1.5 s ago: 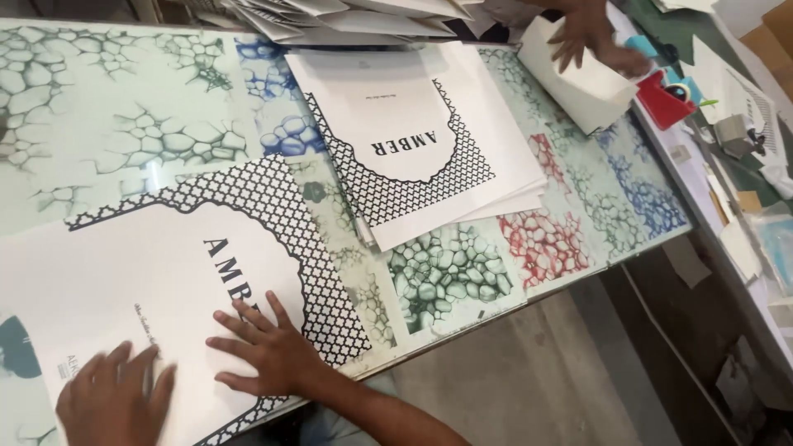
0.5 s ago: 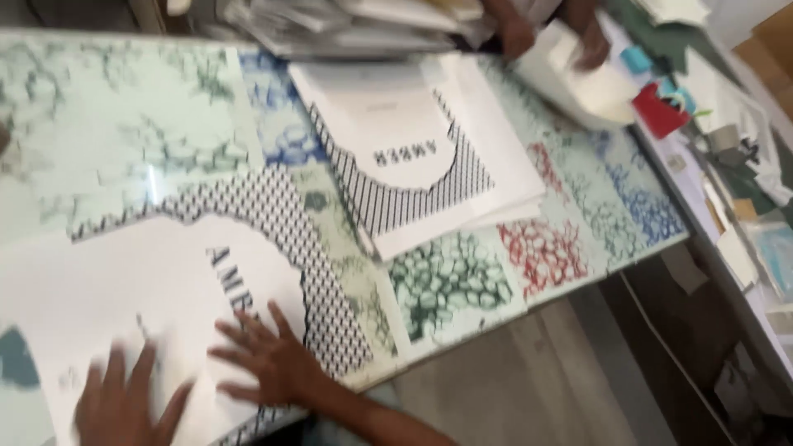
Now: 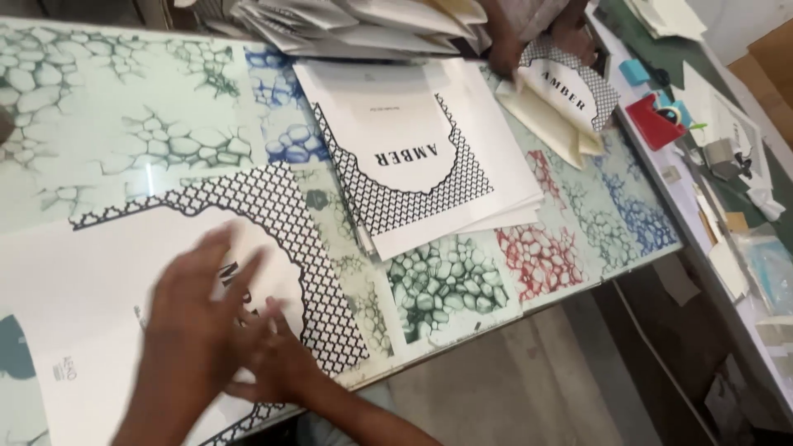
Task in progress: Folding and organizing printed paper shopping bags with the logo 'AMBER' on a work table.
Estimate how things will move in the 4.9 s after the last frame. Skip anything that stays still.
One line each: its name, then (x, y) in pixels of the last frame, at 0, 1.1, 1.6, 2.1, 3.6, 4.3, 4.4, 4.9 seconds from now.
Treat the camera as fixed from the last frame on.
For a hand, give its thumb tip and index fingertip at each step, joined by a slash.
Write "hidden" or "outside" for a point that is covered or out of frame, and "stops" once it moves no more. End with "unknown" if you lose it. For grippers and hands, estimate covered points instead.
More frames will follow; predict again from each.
left hand: (275, 308)/(257, 252) (111, 342)/(63, 321) (110, 343)/(61, 325) (108, 344)/(61, 329) (109, 342)/(62, 312) stops
right hand: (224, 389)/(212, 333) (253, 275)/(259, 229) stops

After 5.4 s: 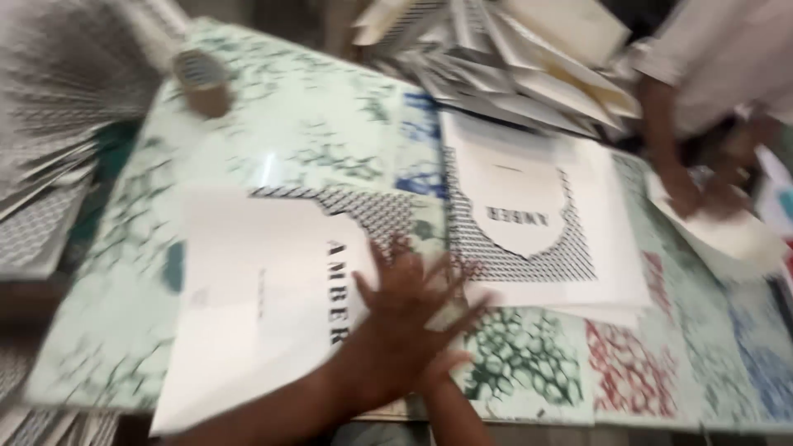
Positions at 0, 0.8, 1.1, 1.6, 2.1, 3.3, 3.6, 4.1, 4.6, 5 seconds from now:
left hand: (461, 362)/(469, 294) (547, 425)/(538, 350) (295, 352)/(272, 306) (269, 364)/(244, 323) (394, 364)/(371, 291) (470, 321)/(464, 307) (299, 239)/(279, 209) (272, 223)/(238, 183) (270, 223)/(237, 193) (269, 224)/(237, 191)

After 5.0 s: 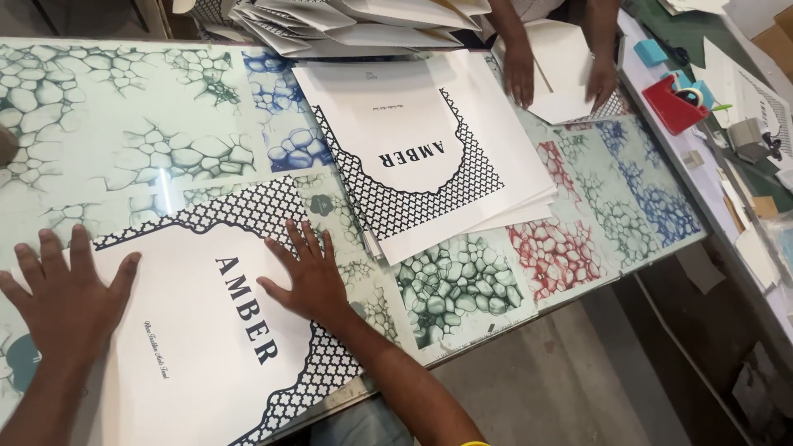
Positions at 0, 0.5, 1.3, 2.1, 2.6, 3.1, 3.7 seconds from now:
left hand: (131, 263)/(72, 237) (133, 263)/(71, 231) (178, 252)/(138, 214) (178, 251)/(137, 216) (180, 251)/(138, 214) (182, 248)/(139, 214) (445, 308)/(492, 292)

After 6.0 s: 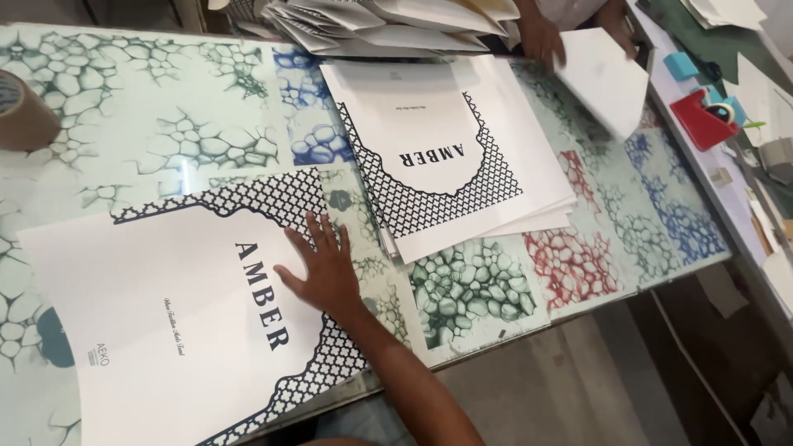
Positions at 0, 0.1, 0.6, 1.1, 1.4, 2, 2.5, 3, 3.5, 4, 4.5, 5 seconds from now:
left hand: (342, 310)/(356, 272) (333, 320)/(348, 280) (293, 379)/(315, 322) outside/(539, 306) (478, 400)/(502, 252) (566, 307)/(560, 250) (412, 344)/(407, 315) (285, 383)/(278, 360) (285, 383)/(275, 364) (342, 328)/(328, 308) (229, 388)/(221, 384) (212, 402)/(200, 387)

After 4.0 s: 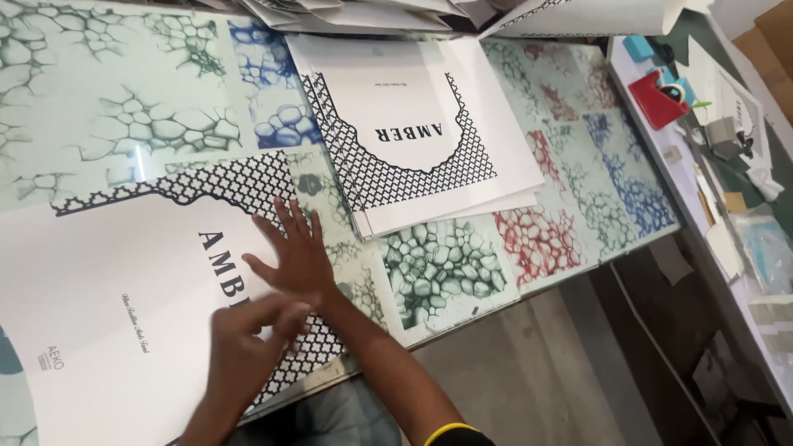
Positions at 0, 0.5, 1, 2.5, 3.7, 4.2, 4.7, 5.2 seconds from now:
left hand: (308, 322)/(292, 301) (189, 388)/(181, 384) (171, 404)/(157, 389) (167, 401)/(155, 387) (169, 401)/(159, 385) (164, 400)/(152, 382) (15, 384)/(147, 321) (66, 377)/(172, 318)

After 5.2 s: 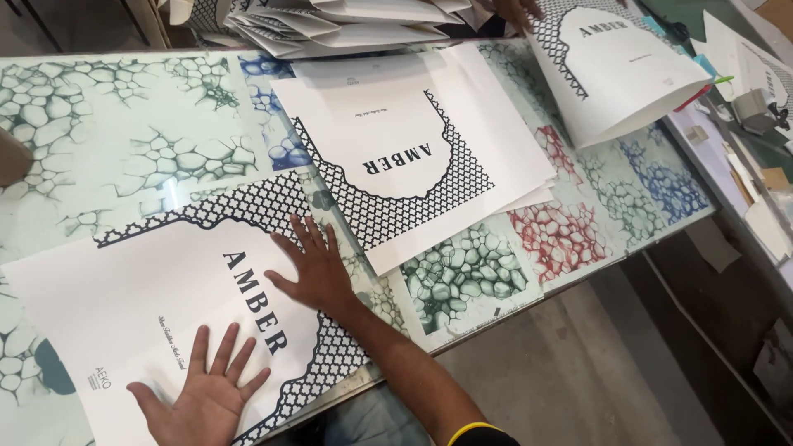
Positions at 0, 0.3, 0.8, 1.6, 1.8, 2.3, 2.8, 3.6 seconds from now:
left hand: (121, 386)/(208, 329) (125, 381)/(211, 331) (141, 371)/(217, 331) (148, 366)/(220, 330) (155, 350)/(242, 302) (227, 242)/(327, 219) (219, 318)/(296, 296) (344, 364)/(332, 340)
right hand: (267, 275)/(274, 233) (266, 275)/(274, 233) (268, 276)/(274, 233) (268, 276)/(275, 233) (268, 278)/(276, 234) (270, 273)/(265, 234) (269, 275)/(276, 232) (257, 268)/(263, 216)

